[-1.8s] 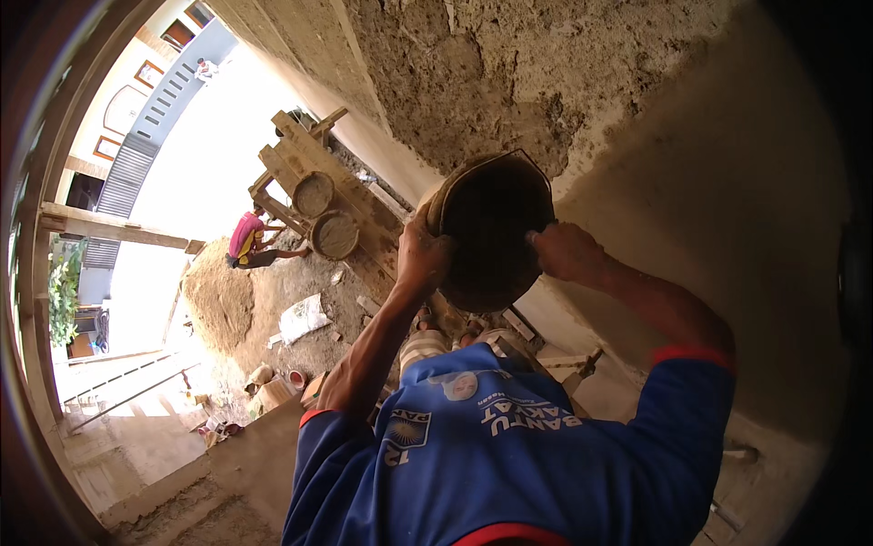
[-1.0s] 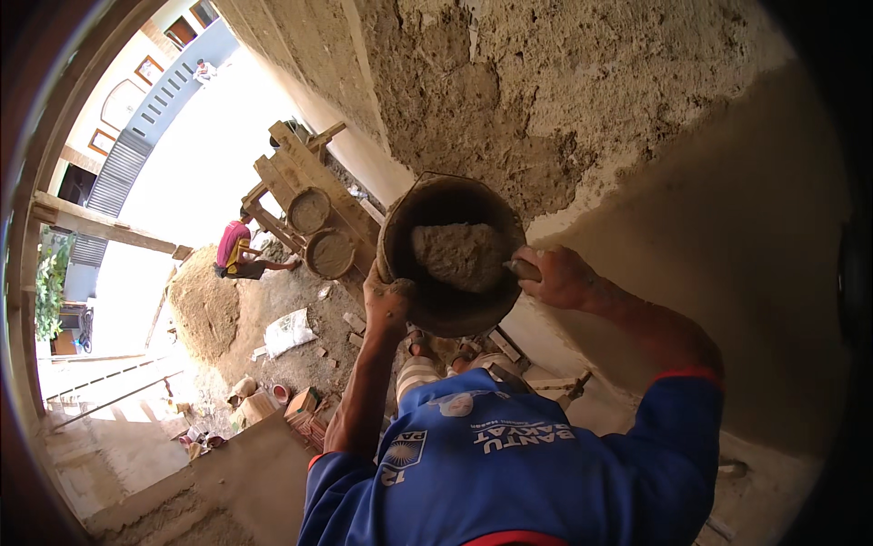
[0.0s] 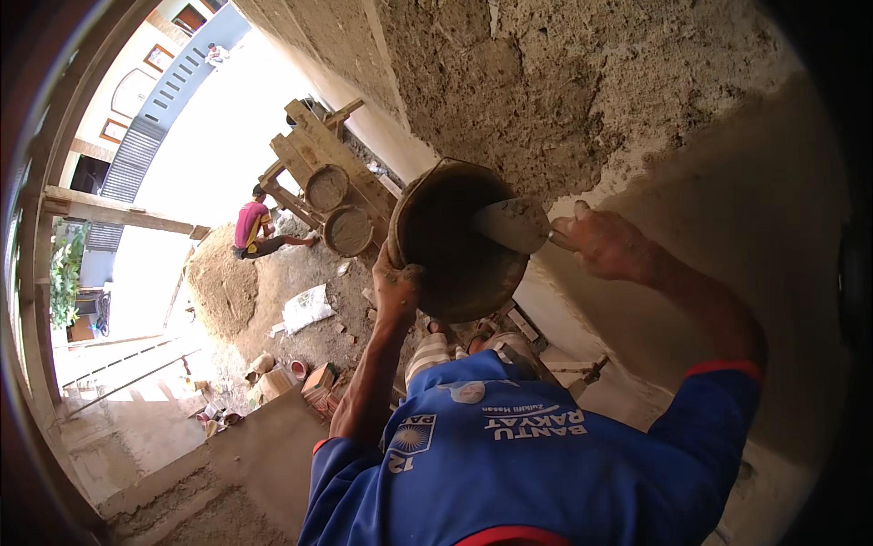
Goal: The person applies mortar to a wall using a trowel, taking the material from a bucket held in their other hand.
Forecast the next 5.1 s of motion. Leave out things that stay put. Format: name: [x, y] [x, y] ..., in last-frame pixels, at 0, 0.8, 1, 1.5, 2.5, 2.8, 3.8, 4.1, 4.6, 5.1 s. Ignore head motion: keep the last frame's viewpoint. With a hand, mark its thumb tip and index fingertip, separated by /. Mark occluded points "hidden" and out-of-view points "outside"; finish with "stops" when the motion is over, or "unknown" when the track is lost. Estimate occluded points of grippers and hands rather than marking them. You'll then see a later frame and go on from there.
pointed steel trowel with wooden handle: [529, 228] [542, 221] [526, 245] [482, 231] [590, 49] [507, 263] [554, 222] [543, 220] [521, 217] [378, 174]
round mortar bucket with wire handle: [457, 242] [498, 228] [495, 230] [471, 224] [408, 249] [455, 234] [520, 225] [519, 223] [484, 197] [382, 207]
left hand: [420, 267]/[411, 229] [457, 246]/[452, 205] [456, 245]/[448, 208] [434, 249]/[423, 212] [377, 279]/[362, 256] [417, 265]/[405, 234] [476, 230]/[477, 198] [474, 231]/[471, 198] [435, 224]/[431, 194] [341, 252]/[327, 234]
right hand: [570, 248]/[550, 229] [568, 235]/[563, 224] [549, 264]/[542, 249] [520, 257]/[515, 234] [618, 77]/[615, 48] [555, 280]/[541, 262] [571, 250]/[570, 239] [524, 271]/[523, 254] [535, 236]/[537, 219] [478, 200]/[460, 158]

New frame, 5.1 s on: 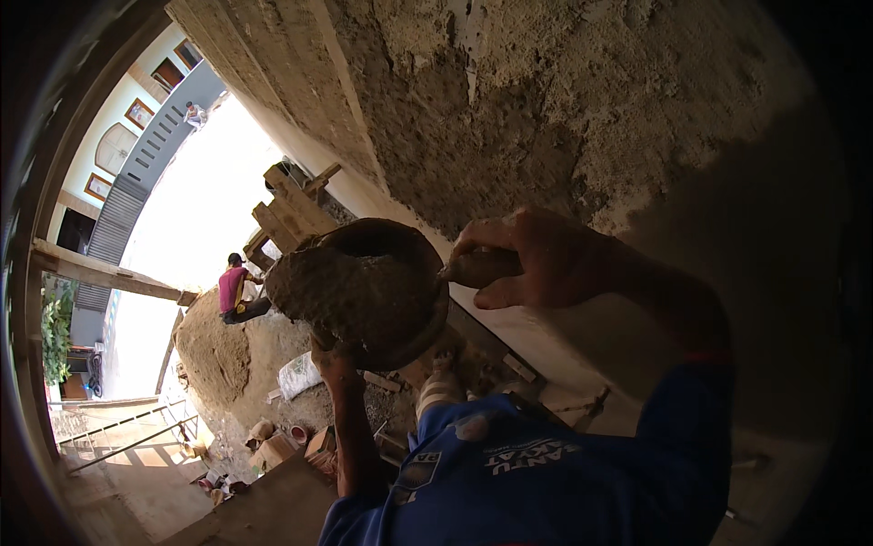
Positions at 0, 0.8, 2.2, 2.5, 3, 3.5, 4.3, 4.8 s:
pointed steel trowel with wooden handle: [389, 284] [496, 278] hidden [487, 259] [369, 235] outside [552, 155] [527, 264]
round mortar bucket with wire handle: [382, 289] [437, 280] [472, 254] [458, 237] [364, 254] [353, 282] [469, 265] [464, 269]
left hand: [347, 339]/[330, 320] [399, 314]/[385, 282] [434, 275]/[419, 246] [411, 268]/[403, 238] [332, 296]/[314, 272] [325, 322]/[310, 299] [431, 305]/[414, 273] [402, 296]/[394, 253]
right hand: [491, 306]/[468, 260] [535, 300]/[529, 284] [492, 294]/[488, 279] [493, 270]/[497, 254] [462, 264]/[445, 217] [600, 9]/outside [485, 304]/[487, 282] [544, 278]/[536, 264]

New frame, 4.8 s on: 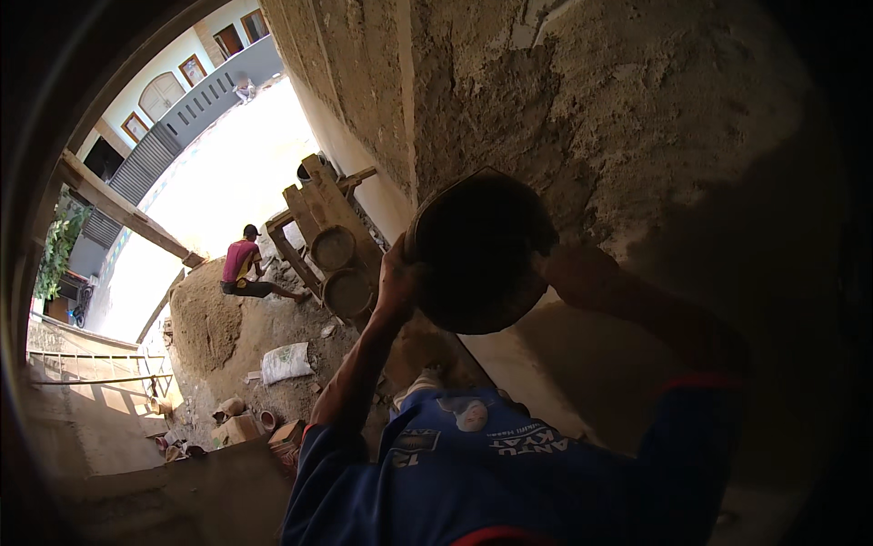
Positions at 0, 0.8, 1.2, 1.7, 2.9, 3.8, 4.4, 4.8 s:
pointed steel trowel with wooden handle: [532, 262] [515, 286] [515, 236] hidden [381, 162] [454, 259] [474, 247] [499, 243]
round mortar bucket with wire handle: [480, 253] [488, 255] [485, 241] [470, 250] [357, 245] [421, 229] [452, 221] [471, 207]
left hand: [425, 263]/[426, 230] [440, 267]/[437, 237] [451, 257]/[441, 222] [458, 263]/[443, 234] [336, 277]/[322, 262] [392, 266]/[380, 245] [406, 238]/[404, 213] [425, 229]/[420, 201]
right hand: [544, 275]/[539, 264] [542, 306]/[534, 291] [535, 257]/[529, 241] [488, 294]/[484, 275] [438, 168]/[430, 159] [458, 272]/[457, 265] [498, 265]/[494, 254] [525, 262]/[518, 249]

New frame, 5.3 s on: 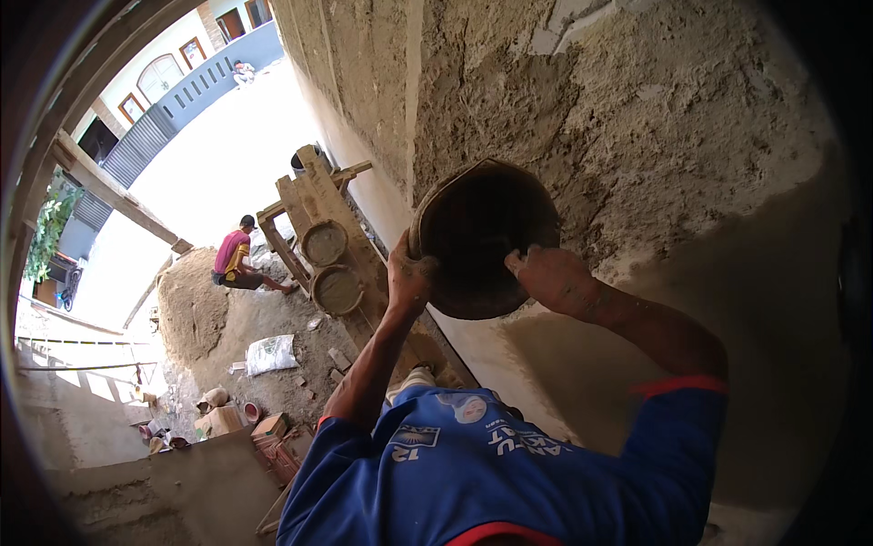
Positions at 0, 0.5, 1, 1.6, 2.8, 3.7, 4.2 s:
pointed steel trowel with wooden handle: [510, 257] [503, 235] [493, 224] hidden [453, 194] [566, 187] [530, 337]
round mortar bucket with wire handle: [484, 239] [485, 240] [477, 230] [471, 221] [414, 202] [417, 235] [371, 305]
left hand: [433, 256]/[431, 226] [444, 266]/[436, 235] [437, 265]/[424, 230] [442, 255]/[429, 212] [372, 239]/[355, 209] [379, 270]/[365, 245] [361, 337]/[355, 334]
right hand: [526, 278]/[516, 262] [522, 258]/[517, 234] [512, 245]/[509, 231] [526, 241]/[522, 219] [516, 248]/[517, 216] [599, 225]/[598, 200] [544, 353]/[546, 335]

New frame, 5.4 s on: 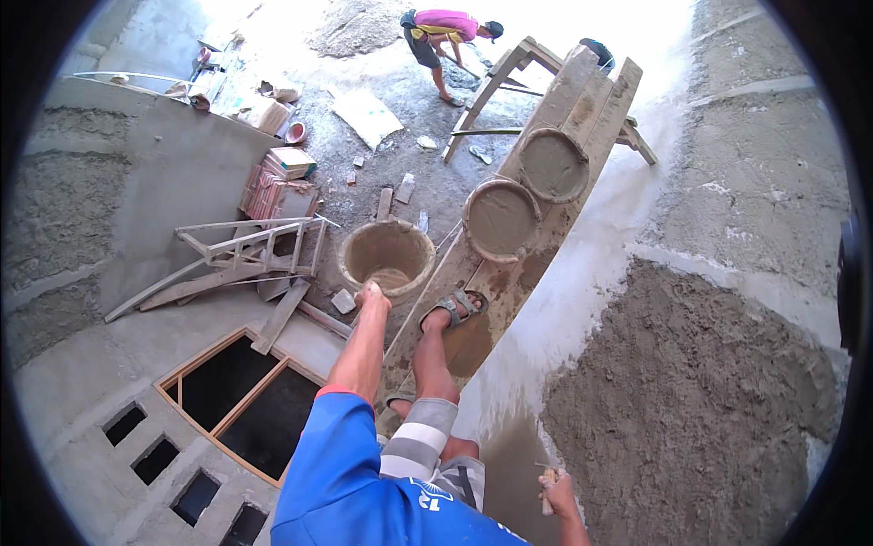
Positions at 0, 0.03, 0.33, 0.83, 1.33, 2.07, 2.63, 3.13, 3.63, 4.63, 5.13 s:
pointed steel trowel with wooden handle: [543, 474] [544, 471] [551, 461] [527, 465] [497, 484] [471, 478] [464, 496] [391, 519] [405, 534] [476, 420] [454, 389]
round mortar bucket with wire handle: [386, 258] [385, 253] [380, 173] [432, 171] stops
round mortar bucket with wire handle: [501, 220] [501, 220] [501, 220] [501, 220] [488, 219] [526, 258] [509, 309] [495, 370] [454, 356] [455, 381] [455, 381]
left hand: [370, 282]/[364, 289] [368, 276]/[362, 284] [356, 190]/[335, 209] [436, 196]/[425, 181] [465, 196]/[460, 183] [513, 260]/[506, 267] [493, 307]/[496, 304] [476, 345]/[480, 341] [441, 362]/[441, 361] [416, 421]/[417, 409] [433, 470]/[438, 457]
right hand: [540, 479]/[548, 469] [542, 475]/[551, 465] [547, 459]/[555, 450] [526, 463]/[533, 460] [487, 486]/[489, 484] [464, 495]/[467, 493] [448, 511]/[448, 510] [387, 529]/[391, 528] outside [476, 439]/[477, 437] [451, 399]/[456, 395]

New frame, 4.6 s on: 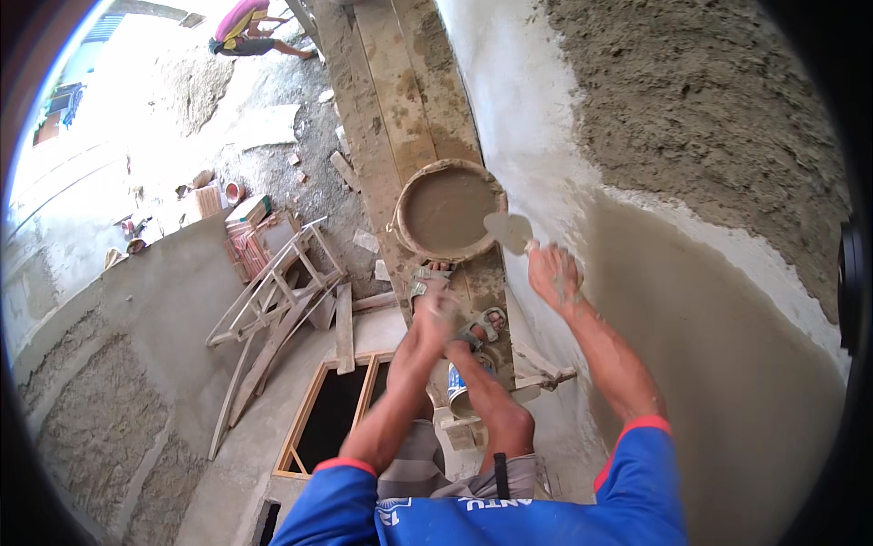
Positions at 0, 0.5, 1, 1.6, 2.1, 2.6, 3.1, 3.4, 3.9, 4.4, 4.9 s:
pointed steel trowel with wooden handle: [516, 236] [467, 228] [471, 222] [676, 509] hidden [527, 293] [476, 211] [454, 216] [464, 245] hidden hidden
left hand: [449, 300]/[440, 285] [518, 350]/[513, 327] [509, 339]/[506, 316] [410, 337]/[404, 319] [368, 349]/[365, 334] [494, 370]/[493, 354] [507, 377]/[499, 359] [498, 373]/[491, 357] [480, 365]/[475, 348] [490, 350]/[490, 327] [500, 376]/[494, 353]
right hand: [538, 263]/[539, 258] [475, 242]/[478, 233] [488, 250]/[498, 240] [687, 532]/[731, 491] unknown

